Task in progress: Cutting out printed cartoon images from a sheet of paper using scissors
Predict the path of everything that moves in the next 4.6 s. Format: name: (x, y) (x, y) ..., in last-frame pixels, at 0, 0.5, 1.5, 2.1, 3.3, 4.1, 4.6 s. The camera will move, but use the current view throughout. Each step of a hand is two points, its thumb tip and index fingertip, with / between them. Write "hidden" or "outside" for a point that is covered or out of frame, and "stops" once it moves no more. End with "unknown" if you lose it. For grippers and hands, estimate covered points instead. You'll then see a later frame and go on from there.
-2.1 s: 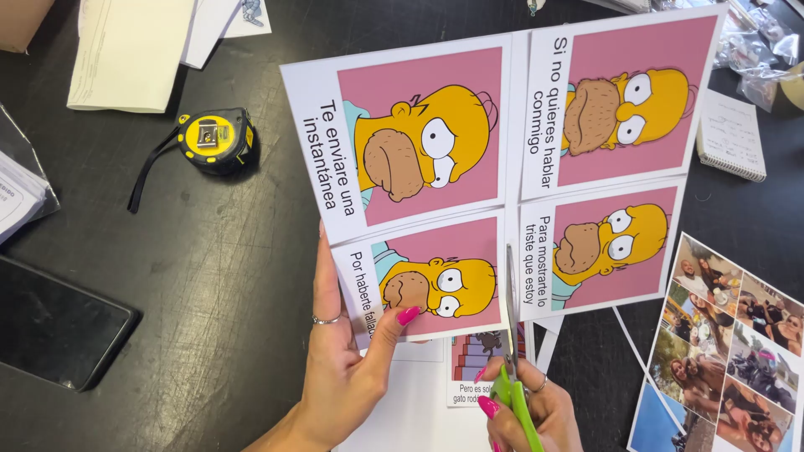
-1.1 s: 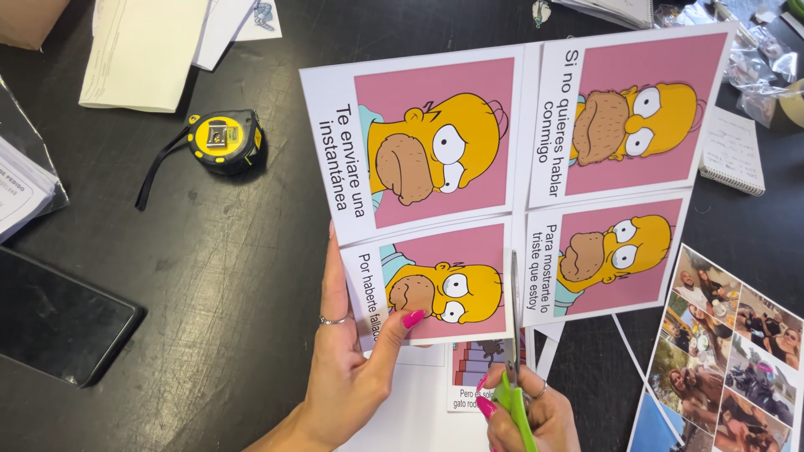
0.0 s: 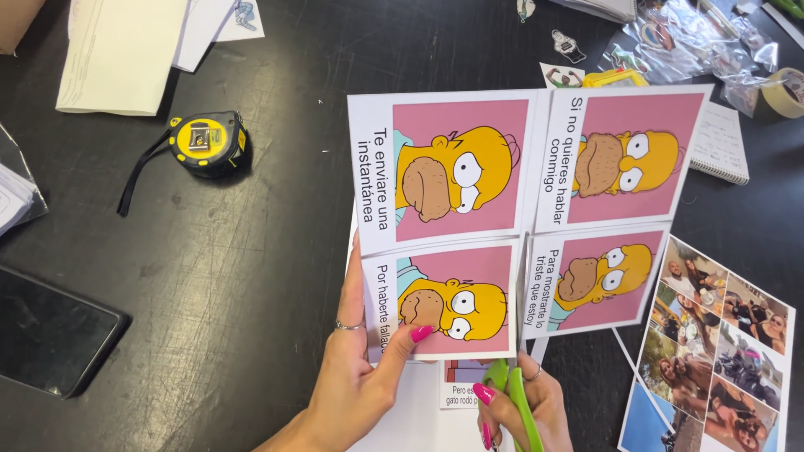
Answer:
green-handled scissors: (516, 359) (516, 360) (516, 359) (508, 359) (543, 375) (546, 396) (546, 396)
Homer print captioned 'Te enviare una instantánea': (518, 226) (520, 228) (523, 228) (526, 229) (559, 272) (557, 275) (564, 274)
left hand: (416, 327)/(363, 238) (417, 329)/(364, 240) (418, 329)/(366, 240) (418, 327)/(361, 235) (457, 358)/(415, 270) stops
right hand: (480, 388)/(479, 352) (479, 388)/(480, 351) (476, 387)/(479, 353) (472, 404)/(467, 369) (509, 376)/(520, 315) (490, 378)/(516, 319) (491, 374)/(518, 316)

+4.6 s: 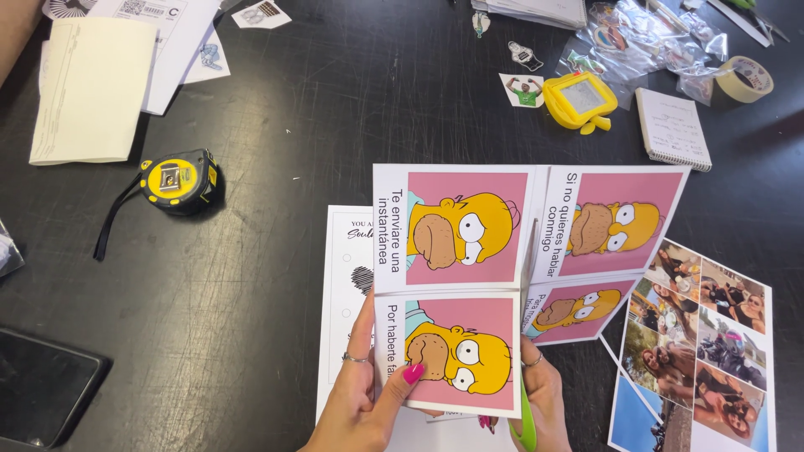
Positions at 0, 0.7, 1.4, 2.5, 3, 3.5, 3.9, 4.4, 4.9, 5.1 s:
green-handled scissors: (525, 399) (524, 400) (523, 400) (542, 390) stops
Homer print captioned 'Te enviare una instantánea': (518, 279) (518, 279) (509, 281) (529, 304) (529, 303) (527, 302) (523, 303) (519, 303) (504, 308) (471, 312)
left hand: (421, 369)/(383, 283) (425, 369)/(384, 286) (425, 368)/(386, 288) (445, 380)/(408, 301) stops
right hand: (469, 382)/(494, 321) (469, 380)/(492, 324) (467, 384)/(489, 325) (486, 359)/(509, 310) (488, 357)/(512, 311) (486, 353)/(506, 309) (487, 355)/(502, 314) (488, 352)/(507, 308) (491, 351)/(501, 312) (486, 357)/(498, 312)

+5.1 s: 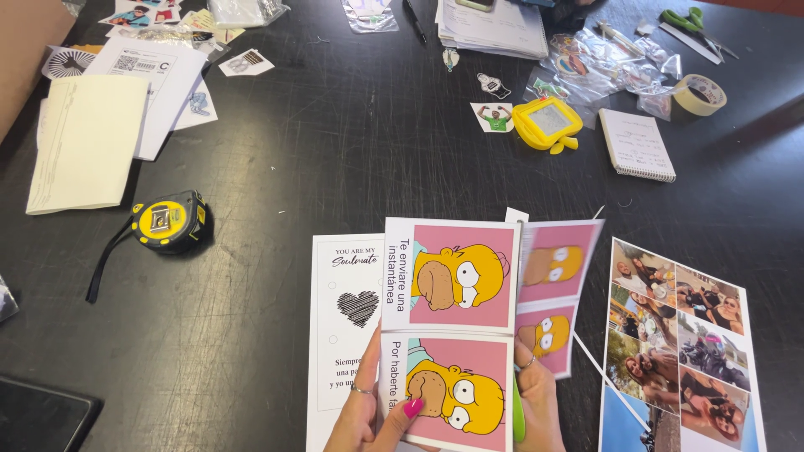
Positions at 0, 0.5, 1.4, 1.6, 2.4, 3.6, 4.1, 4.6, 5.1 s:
green-handled scissors: (519, 402) (534, 331) (583, 294) (586, 296) (454, 388) (441, 395) stops
Homer print captioned 'Te enviare una instantánea': (448, 331) (388, 291) (432, 342) (434, 353) (328, 260) (392, 296) stops
left hand: (426, 395)/(389, 324) (387, 377)/(340, 308) (357, 365)/(375, 362) (375, 372)/(384, 350) (293, 341)/(247, 312) (341, 367)/(303, 319) stops
right hand: (465, 374)/(476, 329) (522, 361)/(501, 328) (547, 325)/(557, 295) (548, 334)/(558, 298) (459, 387)/(424, 403) outside/(417, 412) (424, 448)/(417, 412) stops

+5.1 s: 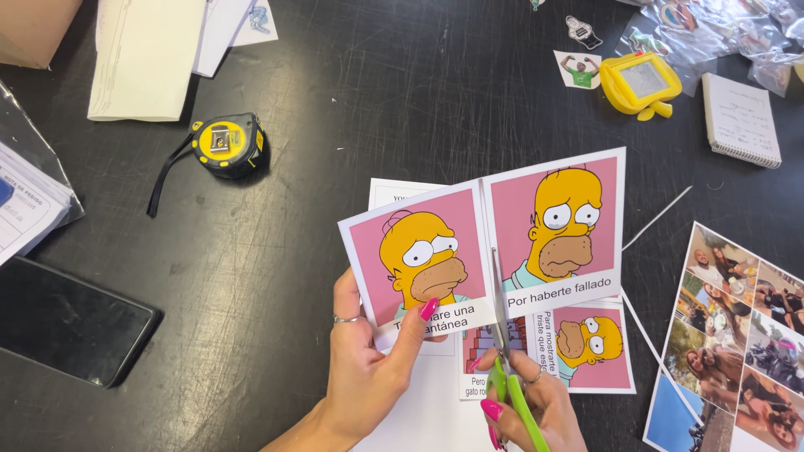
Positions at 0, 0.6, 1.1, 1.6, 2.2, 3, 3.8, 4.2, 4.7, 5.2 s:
green-handled scissors: (504, 352) (505, 350) (506, 350) (508, 352) (507, 352) (516, 350) (521, 358) stops
Homer print captioned 'Te enviare una instantánea': (490, 249) (490, 250) (487, 252) (484, 254) (484, 254) (505, 273) (513, 286) stops
left hand: (426, 314)/(389, 259) (428, 314)/(394, 260) (427, 315)/(390, 257) (425, 316)/(387, 255) (425, 317)/(388, 257) (441, 330)/(413, 267) (451, 331)/(432, 275) stops
right hand: (488, 407)/(478, 373) (484, 401)/(477, 377) (487, 402)/(476, 376) (487, 403)/(477, 376) (490, 405)/(479, 378) (484, 392)/(482, 370) (487, 381)/(482, 346) stops

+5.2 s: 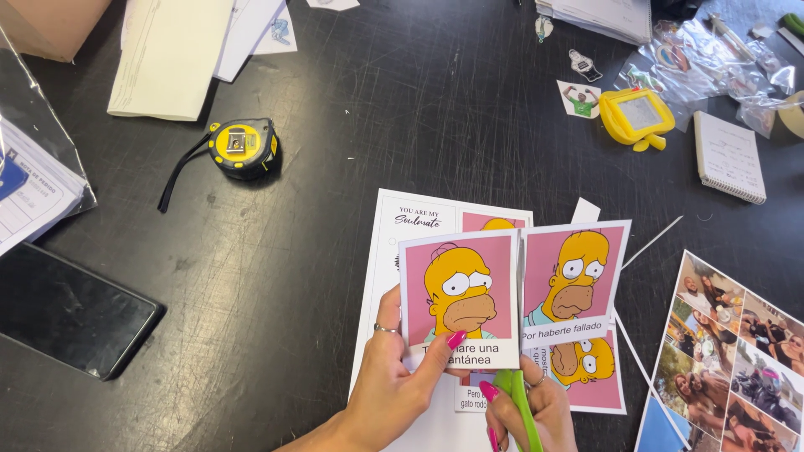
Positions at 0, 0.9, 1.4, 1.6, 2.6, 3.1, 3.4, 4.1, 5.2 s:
green-handled scissors: (516, 370) (514, 371) (509, 373) (507, 372) (518, 349) (535, 362) (536, 363) (537, 362) (685, 327)
Homer print captioned 'Te enviare una instantánea': (515, 295) (509, 296) (498, 294) (488, 292) (463, 302) (483, 333) (483, 334) (484, 334) (348, 231)
left hand: (457, 339)/(437, 282) (459, 339)/(440, 285) (462, 338)/(438, 281) (461, 336)/(431, 283) (463, 330)/(439, 272) (489, 359)/(458, 303) (489, 358)/(460, 302) (488, 356)/(459, 304) (355, 278)/(309, 226)
right hand: (483, 388)/(479, 356) (488, 393)/(484, 350) (484, 391)/(482, 346) (482, 389)/(484, 346) (500, 397)/(513, 342) (499, 365)/(511, 323) (500, 366)/(516, 326) (497, 366)/(514, 329) (637, 341)/(643, 319)

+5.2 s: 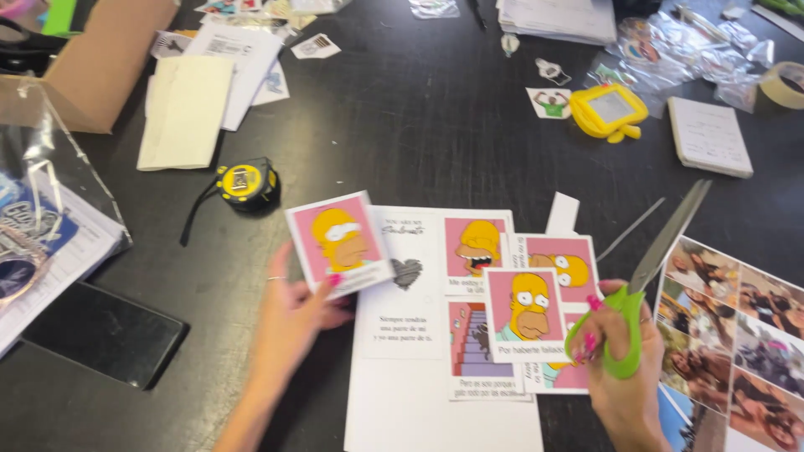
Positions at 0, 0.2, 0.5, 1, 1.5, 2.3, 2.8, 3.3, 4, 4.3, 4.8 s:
green-handled scissors: (632, 293) (679, 293) (677, 294) (632, 295) (534, 327) stops
Homer card captioned 'Por haberte fallado': (526, 314) (526, 314) (532, 318) (463, 216) (464, 195) (472, 208) (473, 209) stops
left hand: (337, 280)/(299, 241) (366, 295)/(353, 267) (510, 312)/(517, 245) (473, 266)/(472, 247) (501, 248)/(493, 227) (504, 256)/(501, 247) (505, 258)/(504, 251) (502, 257)/(501, 251) (506, 258)/(502, 249) (507, 259)/(502, 261) (510, 261)/(507, 257)
right hand: (591, 311)/(596, 290) (638, 304)/(644, 286) (632, 304)/(642, 287) (594, 320)/(595, 292) (502, 357)/(498, 324) (494, 357)/(495, 332) (495, 353)/(496, 331) (495, 356)/(496, 331) (499, 361)/(502, 336) stops

